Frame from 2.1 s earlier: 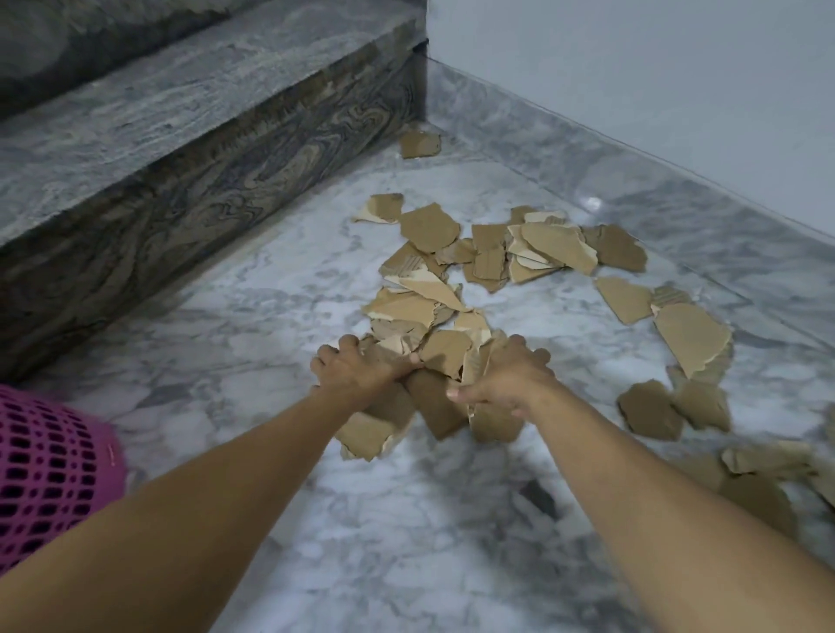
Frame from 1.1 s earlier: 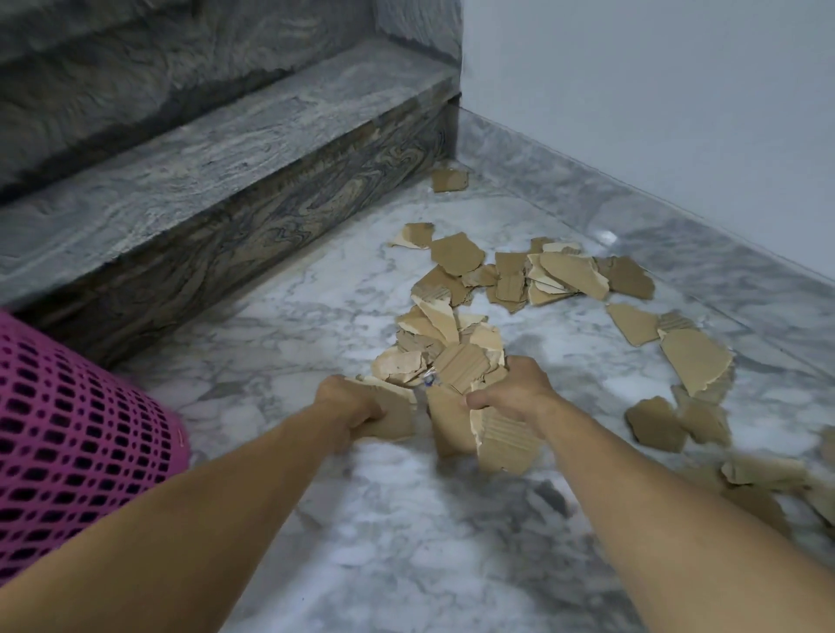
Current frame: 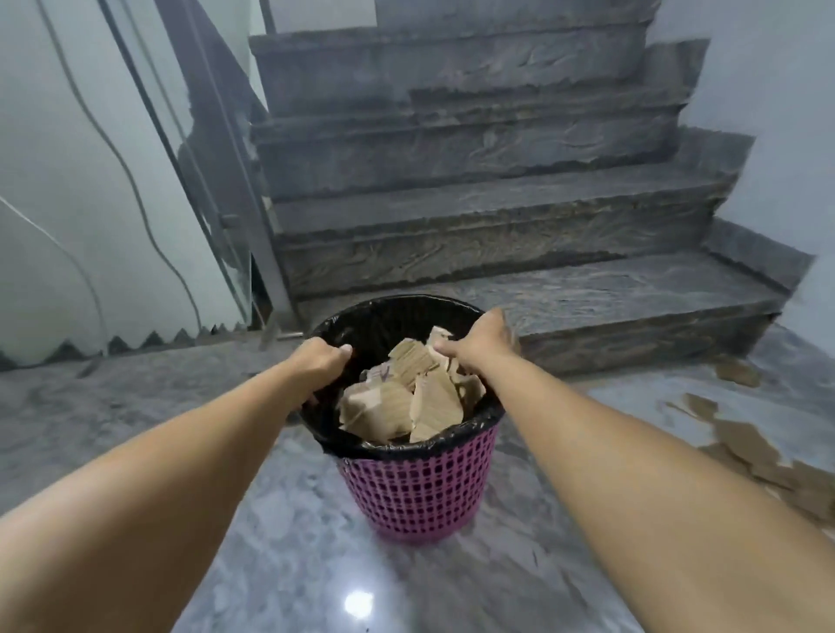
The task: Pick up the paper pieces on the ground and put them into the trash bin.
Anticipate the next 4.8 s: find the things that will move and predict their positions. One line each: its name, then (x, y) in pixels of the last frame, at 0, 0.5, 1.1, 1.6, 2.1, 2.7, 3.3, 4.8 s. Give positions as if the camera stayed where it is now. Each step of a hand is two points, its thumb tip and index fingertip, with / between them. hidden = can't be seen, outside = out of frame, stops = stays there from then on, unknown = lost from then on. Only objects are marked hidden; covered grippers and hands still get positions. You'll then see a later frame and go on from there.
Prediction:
pink trash bin with black liner: (410, 424) (435, 415) (547, 394) (542, 381) (569, 384) stops
left hand: (346, 346)/(336, 365) (402, 377)/(335, 356) (553, 391)/(481, 318) (630, 404)/(620, 343) outside outside outside outside
right hand: (437, 341)/(483, 325) (543, 366)/(547, 343) (689, 358)/(698, 351) (807, 445)/(811, 463) outside unknown

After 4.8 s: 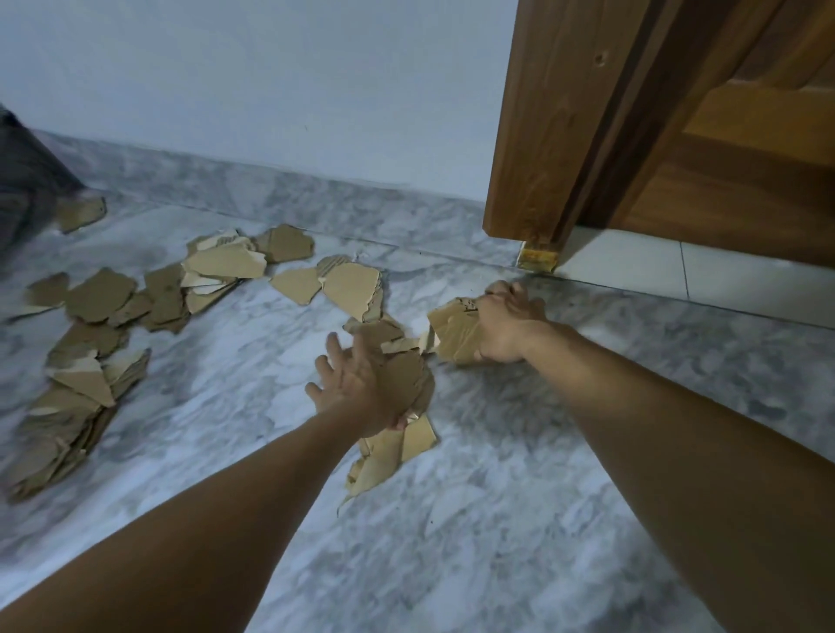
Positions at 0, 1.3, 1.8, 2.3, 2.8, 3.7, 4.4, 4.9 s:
bunch of torn cardboard pieces: (391, 415) (345, 443) (285, 458) outside hidden hidden hidden hidden
bunch of torn cardboard pieces: (459, 330) (411, 395) (386, 428) hidden hidden hidden hidden hidden
bunch of torn cardboard pieces: (72, 418) (72, 418) (72, 418) (72, 418) (72, 418) (72, 418) (96, 392) (123, 406)
left hand: (407, 422)/(359, 336) (362, 453)/(313, 394) (306, 461)/(243, 409) outside unknown
right hand: (476, 352)/(483, 311) (434, 415)/(412, 342) (418, 459)/(411, 397) outside unknown

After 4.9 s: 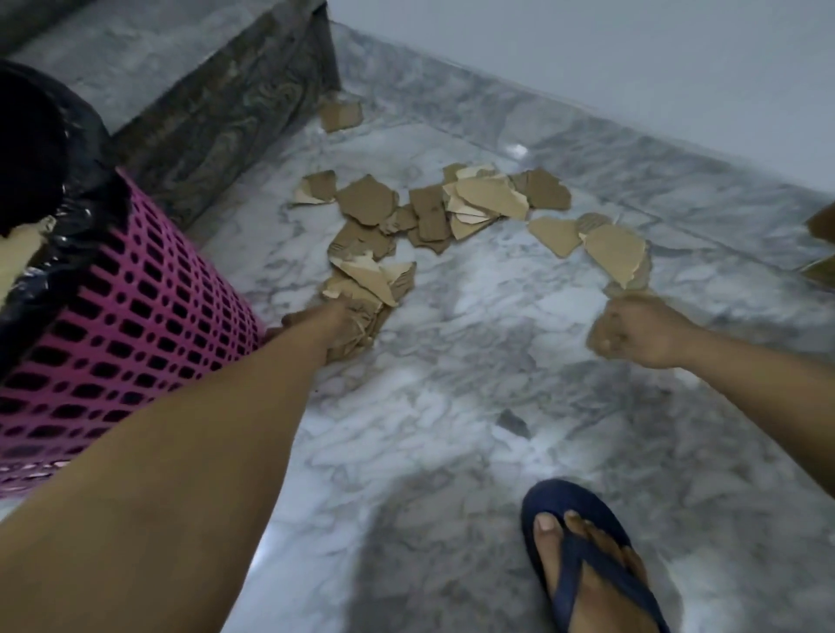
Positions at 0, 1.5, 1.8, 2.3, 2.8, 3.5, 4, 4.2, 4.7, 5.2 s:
bunch of torn cardboard pieces: (359, 303) (404, 274) (404, 271) (410, 283) (411, 300) (188, 87) outside outside hidden hidden
bunch of torn cardboard pieces: (614, 252) (520, 240) (506, 207) (474, 207) (477, 208) outside outside outside hidden hidden
left hand: (358, 287)/(323, 323) (425, 297)/(351, 249) (425, 287)/(362, 269) (418, 268)/(361, 271) (423, 280)/(385, 280) (215, 73)/(146, 54) outside outside (71, 3)/(34, 17) (393, 334)/(431, 251)
right hand: (599, 346)/(605, 330) (506, 239)/(516, 231) (504, 221)/(514, 210) (449, 200)/(484, 181) (463, 212)/(491, 169) outside outside outside (343, 66)/(386, 57) (567, 263)/(585, 245)

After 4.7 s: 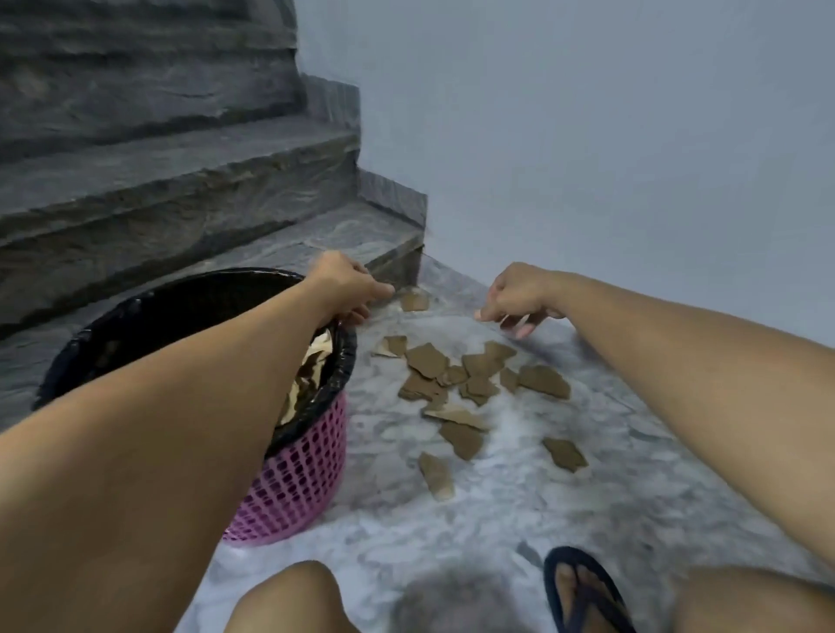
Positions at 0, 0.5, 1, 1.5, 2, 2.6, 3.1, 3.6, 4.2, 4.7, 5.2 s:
bunch of torn cardboard pieces: (458, 433) (458, 433) (465, 435) (455, 424) (435, 397) (431, 392) (414, 362) (408, 362) (409, 355) (441, 393) (453, 416)
bunch of torn cardboard pieces: (565, 453) (565, 453) (561, 454) (560, 451) (536, 386) (545, 386) (494, 361) (482, 367) (501, 350) (478, 394) (479, 408)
left hand: (394, 290)/(374, 289) (449, 461)/(481, 406) (450, 483)/(475, 427) (463, 422)/(468, 422) (452, 386)/(440, 377) (446, 396)/(407, 374) (423, 372)/(406, 355) (422, 372)/(397, 330) (419, 360)/(398, 346) (456, 399)/(428, 364) (456, 428)/(448, 397)
right hand: (479, 319)/(493, 314) (574, 430)/(585, 421) (575, 465)/(568, 441) (567, 469)/(559, 438) (538, 390)/(534, 381) (536, 387)/(541, 373) (480, 347)/(491, 347) (469, 358)/(480, 351) (496, 351)/(497, 338) (495, 389)/(466, 357) (492, 408)/(476, 380)

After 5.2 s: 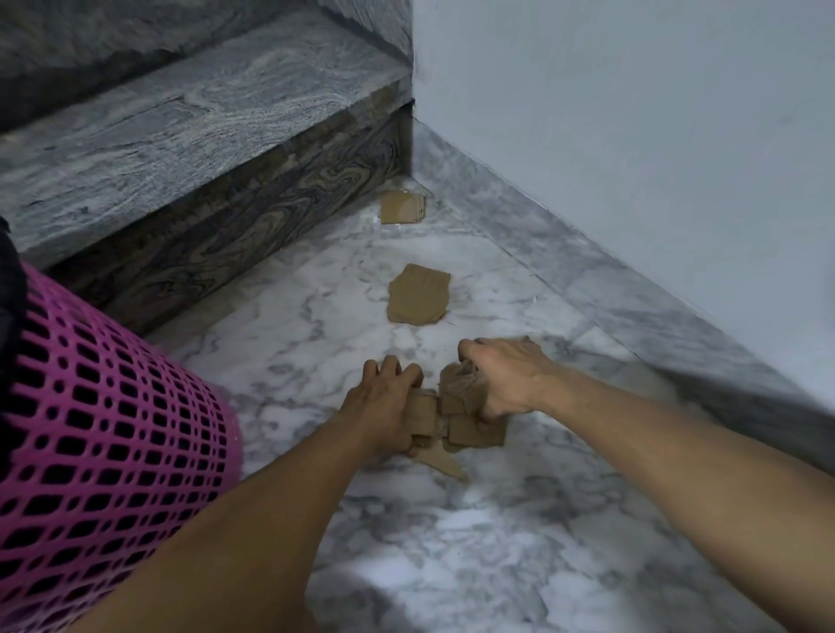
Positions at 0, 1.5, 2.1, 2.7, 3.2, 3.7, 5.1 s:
bunch of torn cardboard pieces: (420, 420) outside outside hidden hidden hidden hidden
bunch of torn cardboard pieces: (470, 405) outside outside hidden hidden hidden hidden
large brown cardboard piece: (419, 294) (419, 294) (419, 294) (419, 294) (419, 294) (425, 294) (377, 277)
small square cardboard piece: (402, 207) (402, 207) (402, 207) (402, 207) (402, 207) (402, 207) (425, 232)
small oval cardboard scrap: (530, 368) (530, 368) (530, 368) (530, 368) (528, 376) (471, 291) (441, 255)
left hand: (419, 446)/(415, 389) outside outside (340, 370)/(302, 316) (439, 349)/(409, 304) (431, 310)/(401, 269) (370, 276)/(354, 253)
right hand: (485, 421)/(468, 365) outside outside (525, 377)/(563, 366) (522, 383)/(520, 345) (471, 288)/(471, 278) (434, 255)/(436, 233)

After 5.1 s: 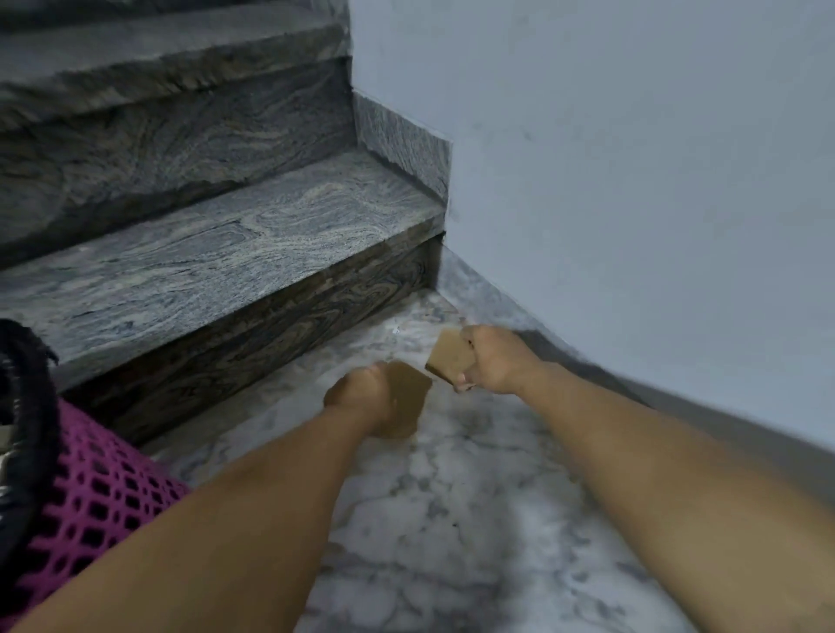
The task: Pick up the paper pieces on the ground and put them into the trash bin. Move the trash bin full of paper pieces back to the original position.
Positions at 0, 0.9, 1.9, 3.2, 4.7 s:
pink trash bin with black liner: (65, 476) (65, 476) (65, 476) outside hidden
large brown cardboard piece: (399, 398) outside outside stops
small square cardboard piece: (451, 356) outside hidden hidden hidden
left hand: (393, 397)/(379, 369) outside outside outside unknown
right hand: (460, 380)/(463, 359) outside outside outside unknown

